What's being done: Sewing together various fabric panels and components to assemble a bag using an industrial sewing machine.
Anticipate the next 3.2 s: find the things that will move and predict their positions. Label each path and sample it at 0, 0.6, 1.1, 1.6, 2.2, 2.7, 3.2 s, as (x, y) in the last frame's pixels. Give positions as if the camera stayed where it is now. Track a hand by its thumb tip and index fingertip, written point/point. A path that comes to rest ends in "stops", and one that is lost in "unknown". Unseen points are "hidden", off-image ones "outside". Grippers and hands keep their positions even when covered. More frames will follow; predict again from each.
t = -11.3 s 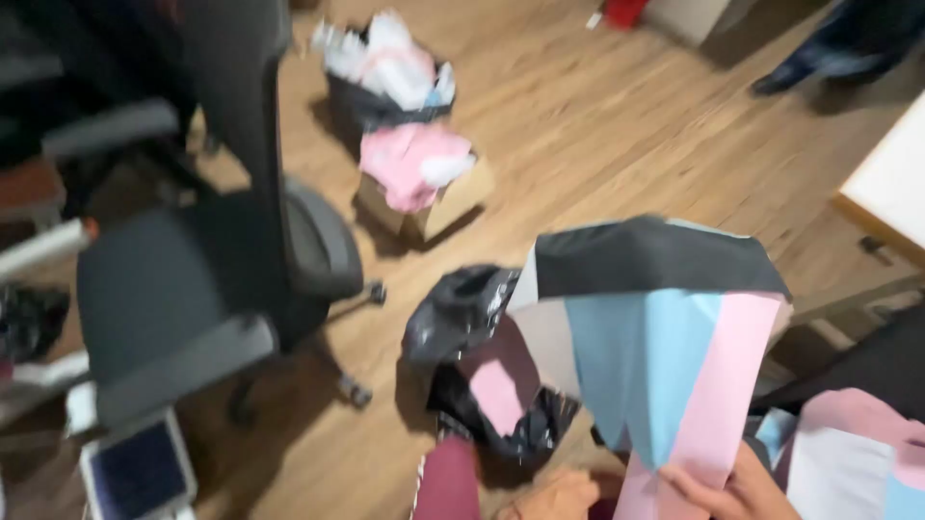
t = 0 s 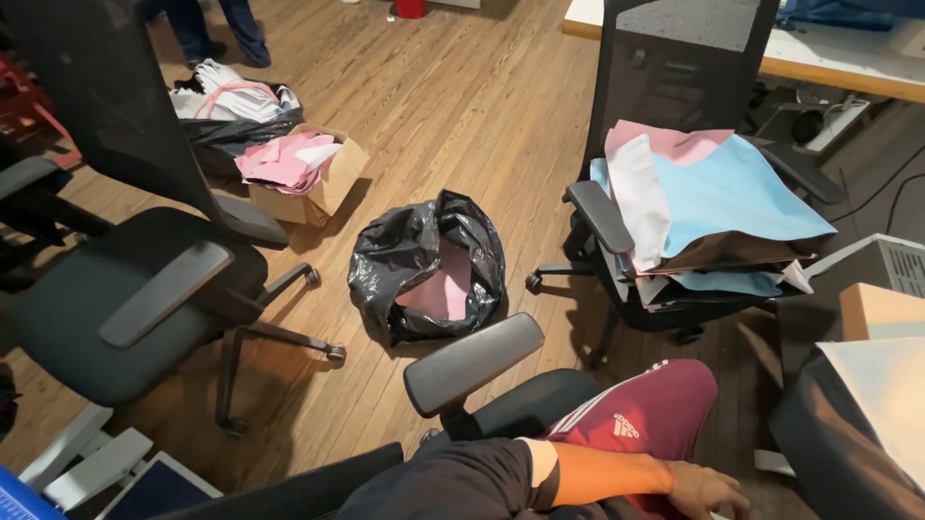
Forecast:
partly sewn blue, pink, white and black fabric bag: (867, 412) (867, 412) (867, 412) outside outside (922, 497) (913, 485)
left hand: outside (757, 497)/(771, 483) (756, 344)/(766, 310) (765, 373)/(759, 315) outside outside outside

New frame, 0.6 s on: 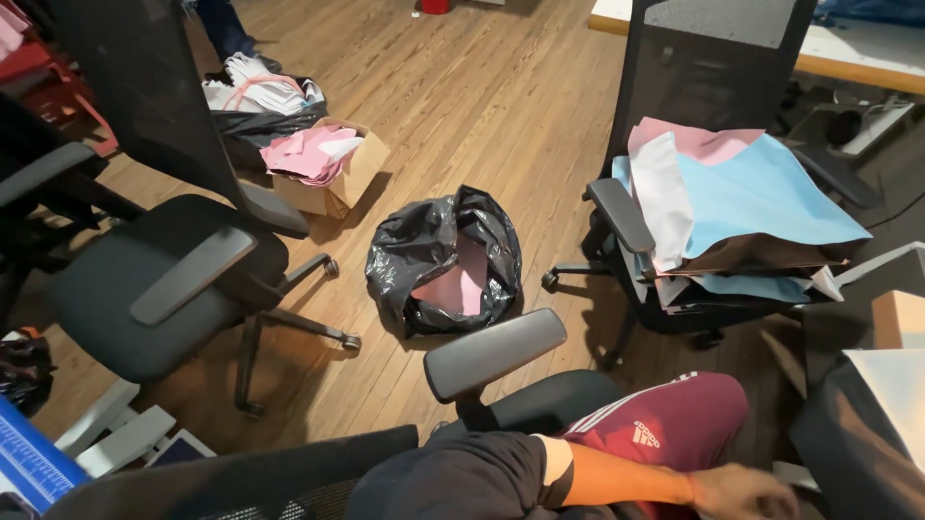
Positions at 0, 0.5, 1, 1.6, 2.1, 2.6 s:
partly sewn blue, pink, white and black fabric bag: (874, 419) (874, 419) outside outside outside outside
left hand: (776, 510)/(791, 497) (777, 353)/(787, 318) (786, 383)/(780, 323) outside outside outside

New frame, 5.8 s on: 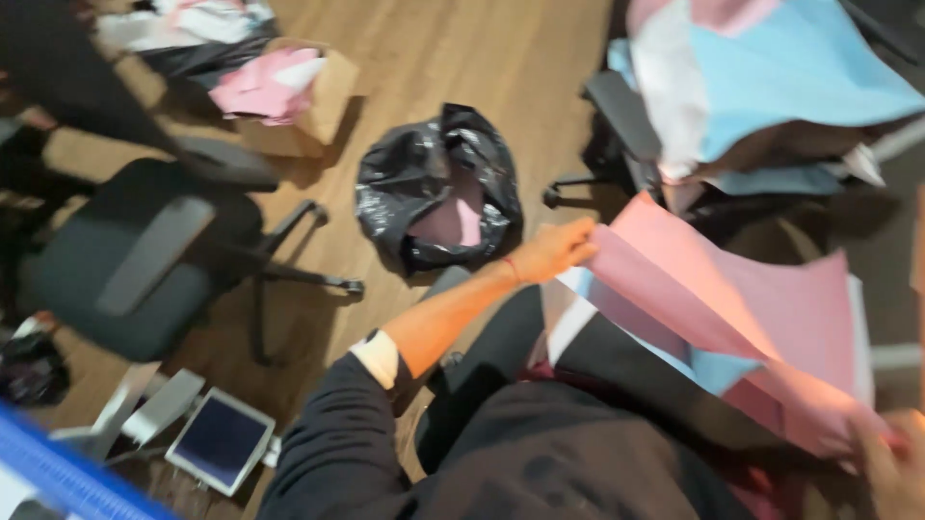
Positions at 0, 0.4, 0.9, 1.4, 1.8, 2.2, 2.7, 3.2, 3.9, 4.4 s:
partly sewn blue, pink, white and black fabric bag: (708, 325) (702, 327) (671, 337) (663, 330) (668, 322) (667, 322) (667, 329) (663, 329) (669, 326) (670, 326)
left hand: (596, 252)/(589, 244) (581, 299)/(588, 285) (559, 316)/(562, 295) (541, 300)/(538, 273) (539, 289)/(536, 263) (534, 286)/(531, 264) (540, 281)/(537, 259) (537, 287)/(532, 266) (542, 288)/(541, 268) (540, 289)/(540, 274)
right hand: (863, 425)/(876, 419) (837, 443)/(841, 432) (792, 450)/(791, 451) (740, 476)/(763, 457) (752, 472)/(763, 469) (758, 464)/(772, 470) (758, 472)/(779, 474) (761, 478)/(785, 473) (771, 461)/(789, 461) (775, 460)/(791, 457)

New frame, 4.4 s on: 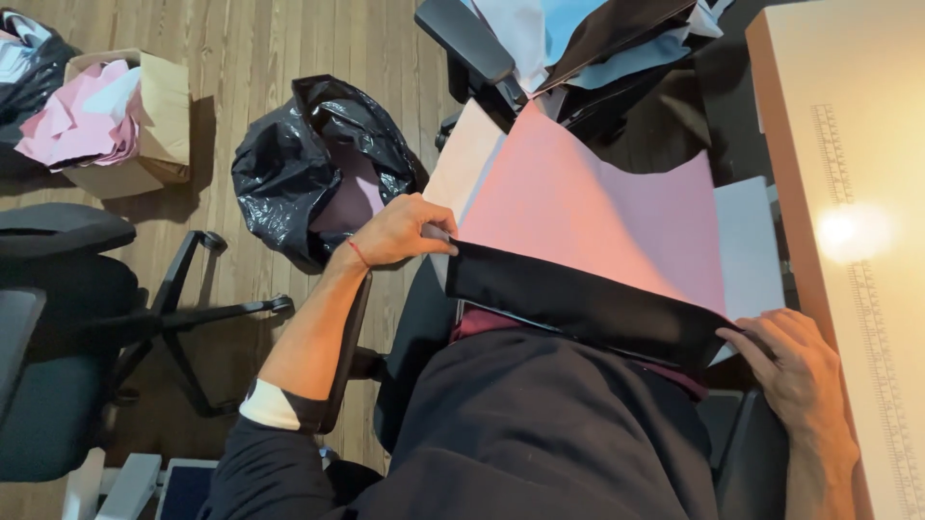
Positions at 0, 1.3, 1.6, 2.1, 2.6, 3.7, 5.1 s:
partly sewn blue, pink, white and black fabric bag: (593, 243) (612, 260) (649, 268) (758, 368) (838, 421) outside outside
left hand: (452, 252)/(448, 237) (466, 248)/(458, 226) (510, 245)/(510, 222) (746, 292)/(834, 232) (871, 324)/(856, 292) outside outside
right hand: (727, 336)/(741, 327) (765, 322)/(785, 314) (781, 397)/(798, 365) (757, 322)/(765, 300) (848, 399)/(867, 385) outside outside

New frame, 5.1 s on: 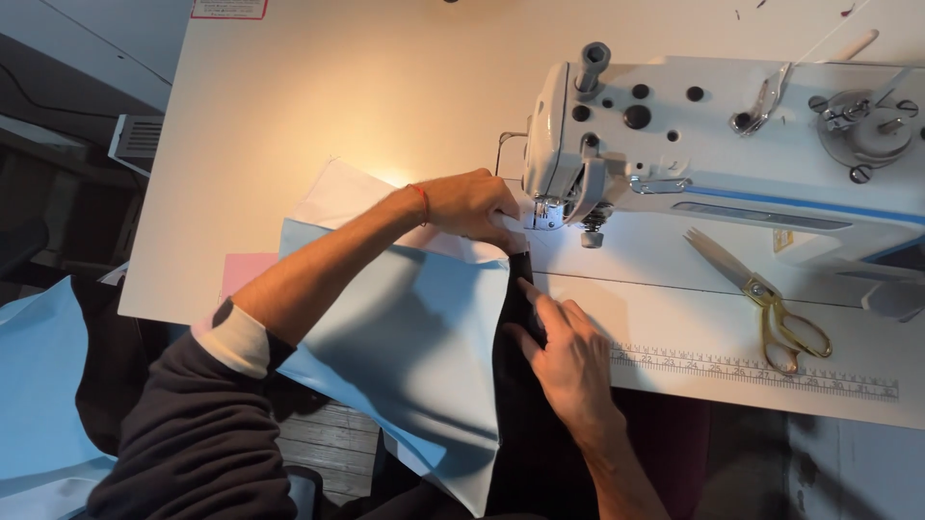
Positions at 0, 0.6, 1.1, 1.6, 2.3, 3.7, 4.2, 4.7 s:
partly sewn blue, pink, white and black fabric bag: (412, 325) (400, 329) (402, 350) (406, 344) (400, 338) (402, 319) (399, 318) (409, 308)
left hand: (517, 250)/(496, 236) (510, 261)/(497, 249) (497, 276)/(499, 262) (503, 266)/(500, 246) (513, 259)/(518, 246) (507, 238)/(484, 218) (511, 234)/(485, 225) (520, 214)/(515, 203)
right hand: (510, 333)/(525, 281) (528, 322)/(529, 306) (517, 333)/(522, 314) (534, 323)/(544, 296) (601, 222)/(611, 210) (526, 300)/(557, 253) (520, 298)/(533, 261) (541, 288)/(540, 268)

